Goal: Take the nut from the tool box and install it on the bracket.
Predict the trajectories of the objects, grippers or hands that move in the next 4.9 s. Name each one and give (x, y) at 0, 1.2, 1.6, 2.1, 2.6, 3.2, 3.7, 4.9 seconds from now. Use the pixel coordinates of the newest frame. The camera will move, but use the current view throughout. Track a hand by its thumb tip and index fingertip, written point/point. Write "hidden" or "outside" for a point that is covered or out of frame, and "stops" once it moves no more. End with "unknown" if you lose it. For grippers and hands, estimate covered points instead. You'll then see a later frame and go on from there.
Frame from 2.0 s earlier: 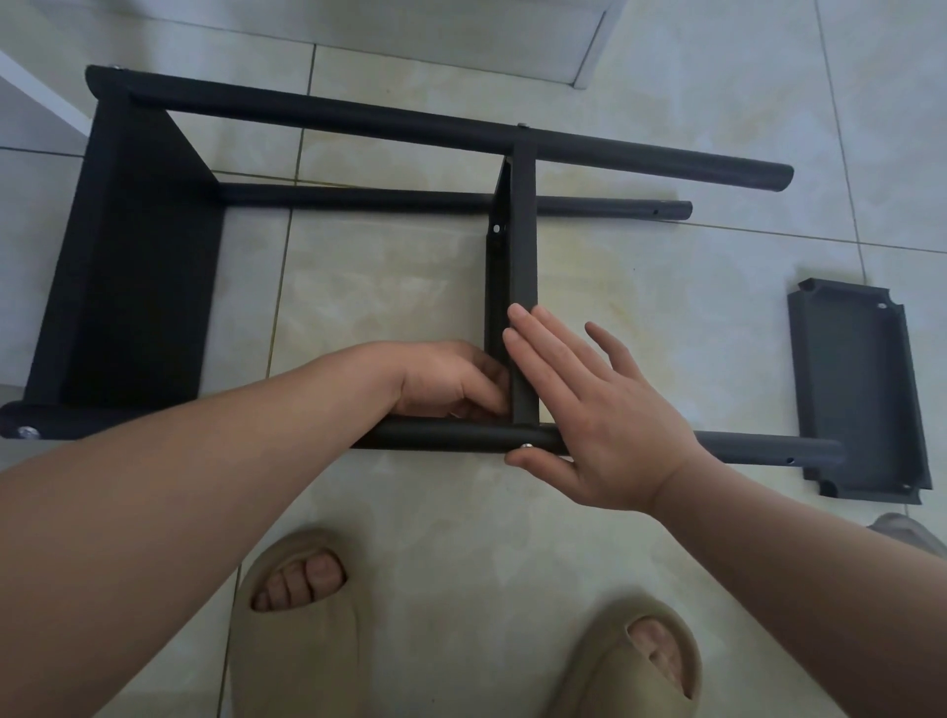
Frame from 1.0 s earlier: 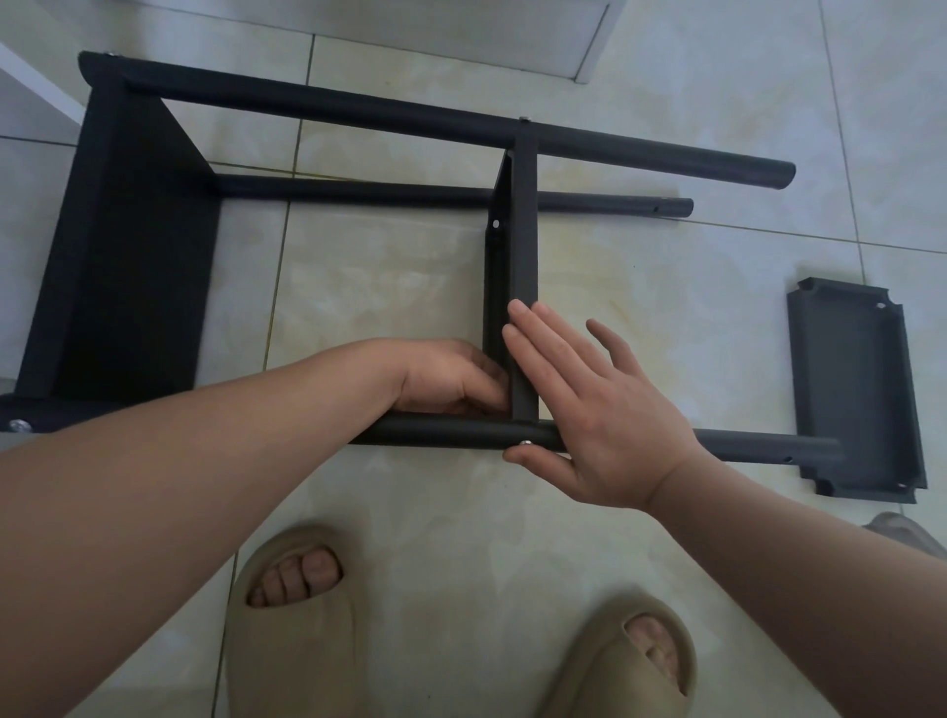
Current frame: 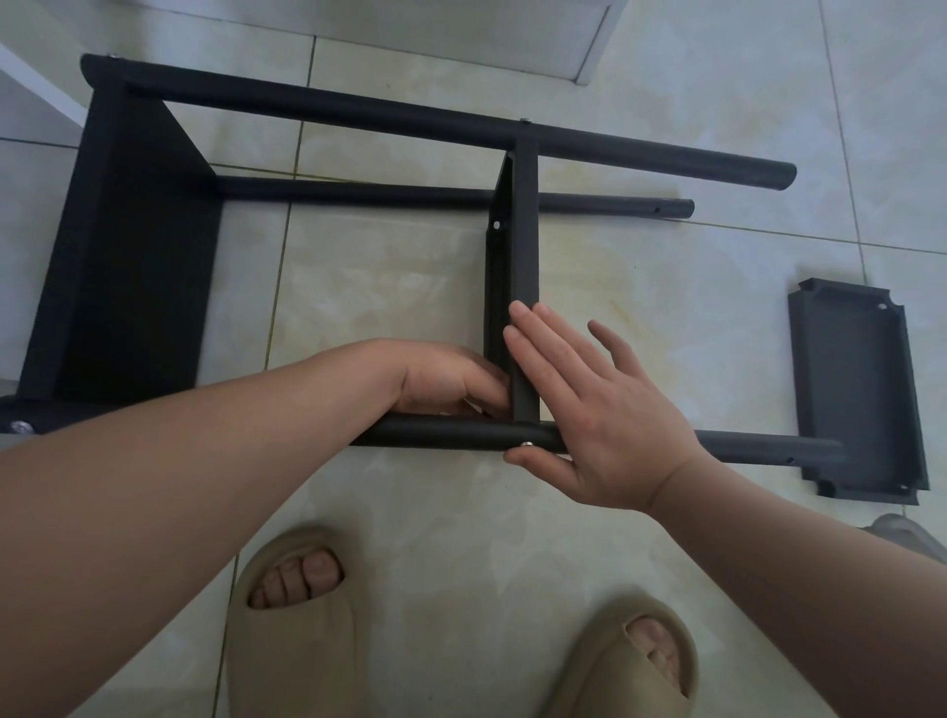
black metal shelf rack: (511, 278) (511, 277) (512, 277) (511, 277) (512, 277) (512, 277) (511, 275) (548, 384)
left hand: (510, 412)/(518, 419) (505, 416)/(514, 416) (503, 414)/(513, 419) (505, 416)/(513, 421) (503, 416)/(511, 421) (497, 416)/(511, 416) (491, 399)/(485, 414) (477, 321)/(491, 315)
right hand: (505, 437)/(521, 326) (505, 439)/(520, 327) (505, 437)/(521, 326) (505, 437)/(521, 326) (507, 438)/(521, 326) (506, 438)/(522, 326) (507, 440)/(516, 328) (877, 393)/(906, 251)

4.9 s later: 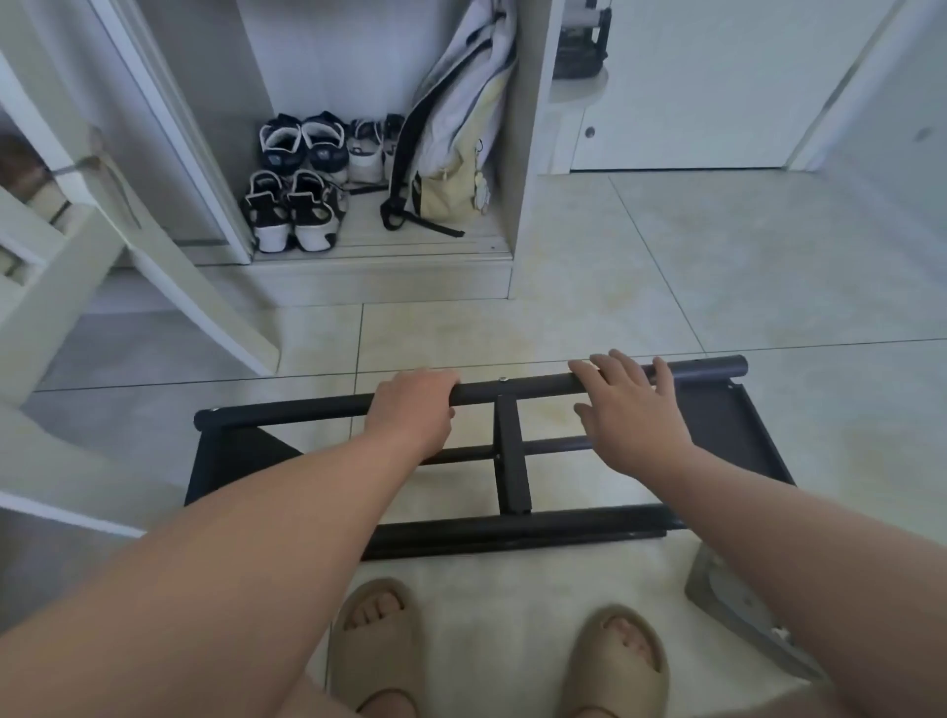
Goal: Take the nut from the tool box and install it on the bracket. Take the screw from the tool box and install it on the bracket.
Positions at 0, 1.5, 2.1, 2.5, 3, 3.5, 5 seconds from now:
black metal shelf rack: (509, 456) (497, 430) (505, 441) (505, 441) (505, 441) (505, 441) (504, 432)
silver screw: hidden hidden hidden hidden hidden (781, 644) (528, 475)
left hand: (447, 400)/(452, 399) (758, 550)/(769, 498) (693, 584)/(716, 587) (704, 586)/(710, 592) (705, 580)/(713, 590) (700, 582)/(732, 581) (504, 427)/(483, 460)
right hand: (582, 401)/(575, 358) (846, 613)/(829, 547) (800, 651)/(786, 640) (804, 657)/(798, 667) (785, 660)/(780, 657) (794, 646)/(796, 657) (552, 488)/(540, 494)

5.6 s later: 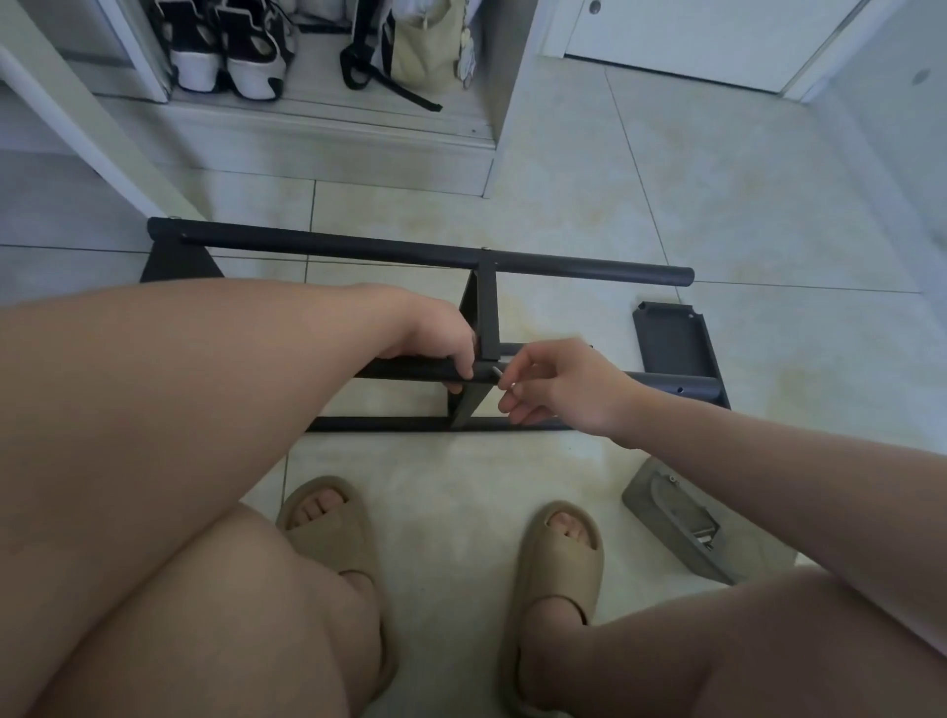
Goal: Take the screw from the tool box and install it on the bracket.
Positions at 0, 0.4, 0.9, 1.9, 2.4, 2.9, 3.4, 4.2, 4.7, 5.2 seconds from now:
black metal shelf rack: (479, 335) (480, 334) (482, 334) (481, 335) (479, 334) (479, 334) (479, 334) (474, 317) (467, 316) (475, 332)
silver screw: (502, 379) (500, 380) (497, 376) (489, 378) (485, 377) (487, 379) (485, 376) (494, 348) stops
left hand: (466, 374)/(470, 378) (476, 380)/(466, 377) (478, 377)/(466, 376) (469, 381)/(468, 377) (470, 381)/(469, 376) (469, 382)/(471, 376) (468, 382)/(470, 377) (477, 348)/(472, 320) (638, 367)/(644, 351) (658, 491)/(682, 478)
right hand: (524, 390)/(510, 396) (522, 390)/(508, 399) (526, 389)/(504, 396) (505, 384)/(496, 387) (508, 382)/(488, 386) (505, 385)/(495, 387) (505, 376)/(489, 375) (501, 348)/(516, 334) (675, 470)/(669, 408) (692, 510)/(688, 480)

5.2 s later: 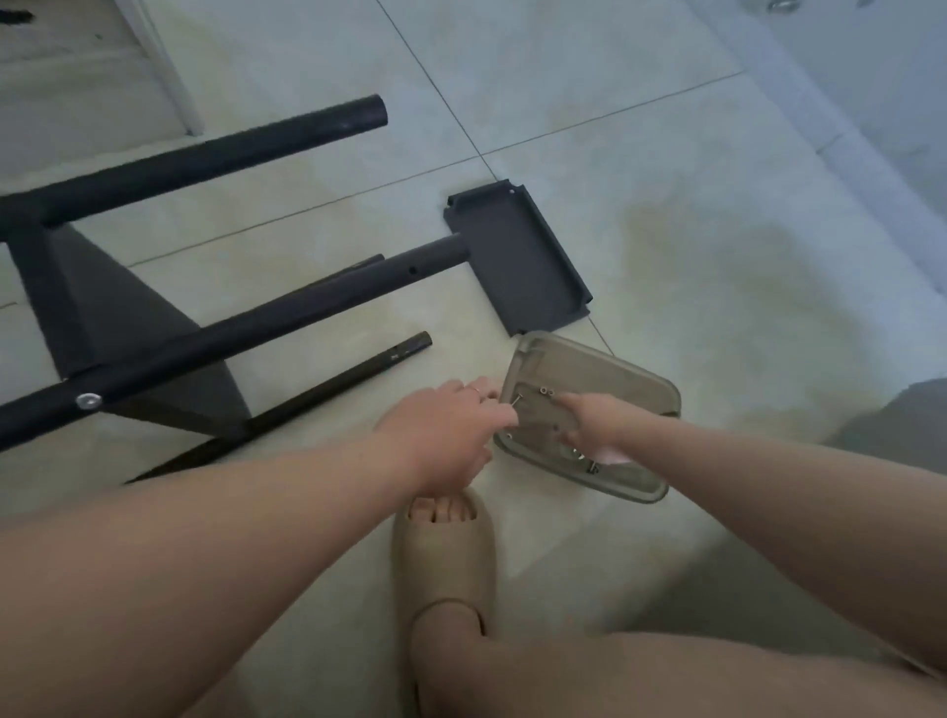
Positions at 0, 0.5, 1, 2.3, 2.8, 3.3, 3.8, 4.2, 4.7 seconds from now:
black metal shelf rack: (126, 326) (126, 326) (126, 326) (126, 326) (126, 326) (147, 330) (201, 375) (202, 385) (207, 390)
silver screw: (89, 400) (89, 400) (89, 400) (89, 400) (89, 400) (91, 401) (146, 473) (127, 500) hidden
left hand: (491, 444)/(517, 412) (504, 439)/(509, 419) (502, 439)/(504, 421) outside/(63, 311) outside (2, 351)/(56, 342) (101, 439)/(150, 435) (108, 457)/(181, 441) (117, 461)/(184, 461)
right hand: (558, 429)/(550, 391) (556, 401)/(553, 397) (558, 407)/(554, 400) outside outside (87, 396)/(170, 374) (151, 468)/(229, 441) (144, 498)/(83, 318) (127, 515)/(62, 340)

